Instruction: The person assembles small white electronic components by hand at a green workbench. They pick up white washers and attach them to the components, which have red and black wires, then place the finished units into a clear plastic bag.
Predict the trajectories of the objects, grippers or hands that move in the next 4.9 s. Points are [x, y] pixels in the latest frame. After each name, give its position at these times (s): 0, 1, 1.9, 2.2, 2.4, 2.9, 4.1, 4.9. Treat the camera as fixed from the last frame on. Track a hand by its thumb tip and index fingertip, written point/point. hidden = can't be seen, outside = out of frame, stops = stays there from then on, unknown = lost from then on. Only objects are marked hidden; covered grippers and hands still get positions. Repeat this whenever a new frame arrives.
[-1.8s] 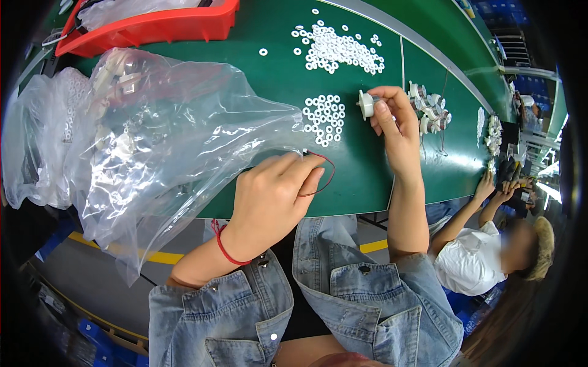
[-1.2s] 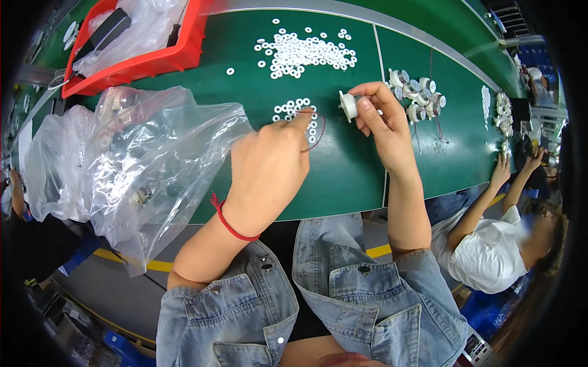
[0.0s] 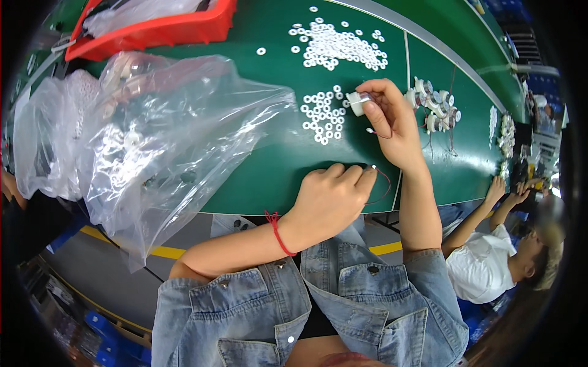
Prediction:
white geared motor with wires: [359, 103] [373, 103] [366, 105] [363, 105] [381, 105] [385, 106] [383, 106] hidden
left hand: [361, 183]/[366, 172] [371, 186]/[373, 174] [366, 182]/[362, 179] [371, 175]/[366, 175] [373, 177]/[370, 175] [374, 178]/[372, 175] [372, 184]/[366, 182] [371, 184]/[367, 184]
right hand: [362, 101]/[361, 92] [373, 103]/[371, 92] [385, 123]/[364, 113] [380, 115]/[368, 105] [382, 109]/[381, 100] stops

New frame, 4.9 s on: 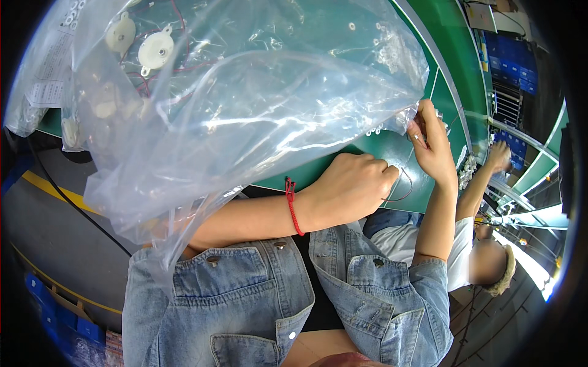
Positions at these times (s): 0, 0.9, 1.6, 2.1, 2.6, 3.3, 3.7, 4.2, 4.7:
white geared motor with wires: hidden hidden [406, 128] [379, 178] [377, 174] [410, 202] [388, 145] [392, 150] [397, 151]
left hand: [381, 183]/[378, 182] [383, 176]/[379, 175] [387, 175]/[388, 169] [377, 190]/[382, 158] [379, 196]/[370, 160] [373, 182]/[368, 176] [371, 184]/[368, 179] [370, 186]/[366, 182] [371, 189]/[366, 185]
right hand: [404, 121]/[408, 113] [406, 127]/[400, 115] [413, 128]/[408, 122] [386, 187]/[383, 162] [375, 187]/[382, 162] [429, 194]/[404, 183] [399, 146]/[395, 134] [396, 162]/[400, 139] [394, 164]/[406, 143]

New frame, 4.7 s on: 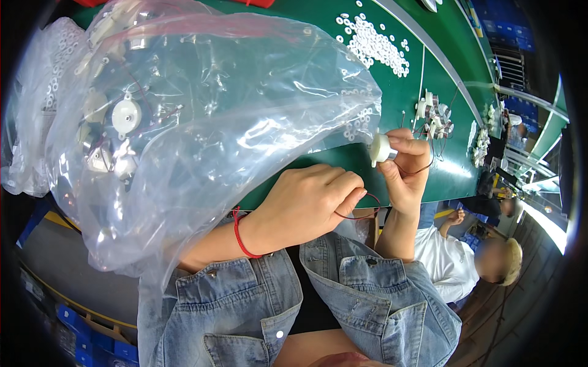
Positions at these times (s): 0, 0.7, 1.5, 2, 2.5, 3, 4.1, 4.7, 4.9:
white geared motor with wires: [382, 150] hidden hidden hidden hidden [414, 158] [444, 109] stops
white geared motor with wires: hidden hidden hidden hidden hidden hidden [349, 186] [363, 179] [400, 146]
left hand: [357, 193]/[352, 189] [359, 194]/[352, 191] [366, 195]/[356, 192] [358, 188]/[352, 183] [357, 182]/[352, 178] [354, 184]/[352, 179] [363, 165]/[370, 150] [385, 178]/[392, 138] [383, 177]/[382, 159]
right hand: [380, 164]/[392, 140] [372, 141]/[385, 123] [374, 141]/[380, 131] [379, 146]/[364, 130] [374, 141]/[360, 127] [432, 168]/[417, 145] [434, 107]/[442, 103] [331, 184]/[350, 156] [386, 160]/[404, 136]

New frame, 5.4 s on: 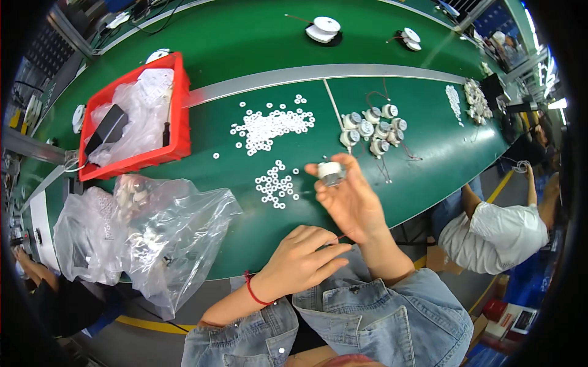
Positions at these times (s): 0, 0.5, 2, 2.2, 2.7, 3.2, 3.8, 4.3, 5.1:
white geared motor with wires: [331, 172] [344, 202] [296, 186] [298, 182] [301, 173] [306, 168] hidden hidden hidden
left hand: [340, 258]/[347, 246] [289, 219]/[296, 210] [331, 223]/[333, 213] [332, 223]/[333, 214] [328, 219]/[328, 213] [332, 216]/[330, 213] [334, 216]/[331, 215] [333, 214]/[329, 216] [335, 206]/[333, 207]
right hand: [352, 169]/[337, 156] [307, 212]/[304, 189] [323, 190]/[315, 167] [322, 183]/[318, 163] [320, 167]/[325, 156] [324, 147]/[333, 155] [320, 149]/[329, 157] [321, 142]/[330, 153] [313, 146]/[328, 151]

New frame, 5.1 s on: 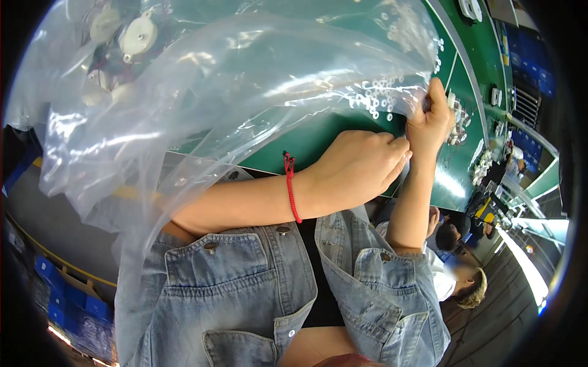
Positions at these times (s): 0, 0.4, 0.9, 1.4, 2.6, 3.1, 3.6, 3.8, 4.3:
white geared motor with wires: hidden [409, 98] [416, 143] [396, 152] [384, 160] [459, 116] [461, 114] stops
clear plastic bag of motors: [211, 92] [211, 92] [211, 92] [211, 92] [211, 92] [211, 92] [204, 15] [184, 20] outside
left hand: [405, 158]/[396, 153] [400, 145]/[395, 141] [397, 164]/[410, 125] [387, 163]/[415, 133] [370, 164]/[399, 150] [387, 171]/[413, 148] [208, 72]/[217, 61] [147, 52]/[152, 46] [186, 32]/[179, 7]
right hand: [414, 82]/[423, 101] [421, 85]/[421, 99] [437, 128]/[421, 133] [422, 136]/[396, 125] [384, 165]/[374, 145] [461, 114]/[466, 117] [453, 109]/[461, 107] [338, 164]/[336, 154] outside

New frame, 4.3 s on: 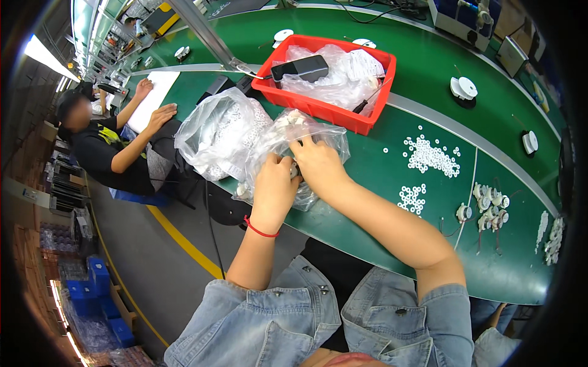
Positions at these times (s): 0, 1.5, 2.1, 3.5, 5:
white geared motor with wires: hidden hidden [461, 148] [417, 243] [434, 224]
white geared motor with wires: hidden hidden [305, 171] [392, 248] [399, 264]
clear plastic bag of motors: [296, 156] [306, 159] [330, 165] stops
left hand: [296, 177]/[292, 162] [312, 166]/[308, 146] [306, 173]/[311, 140] [413, 252]/[420, 241] [413, 262]/[420, 253]
right hand: [304, 158]/[298, 138] [324, 157]/[317, 142] [460, 150]/[455, 124] [412, 254]/[422, 226] [430, 233]/[435, 220]

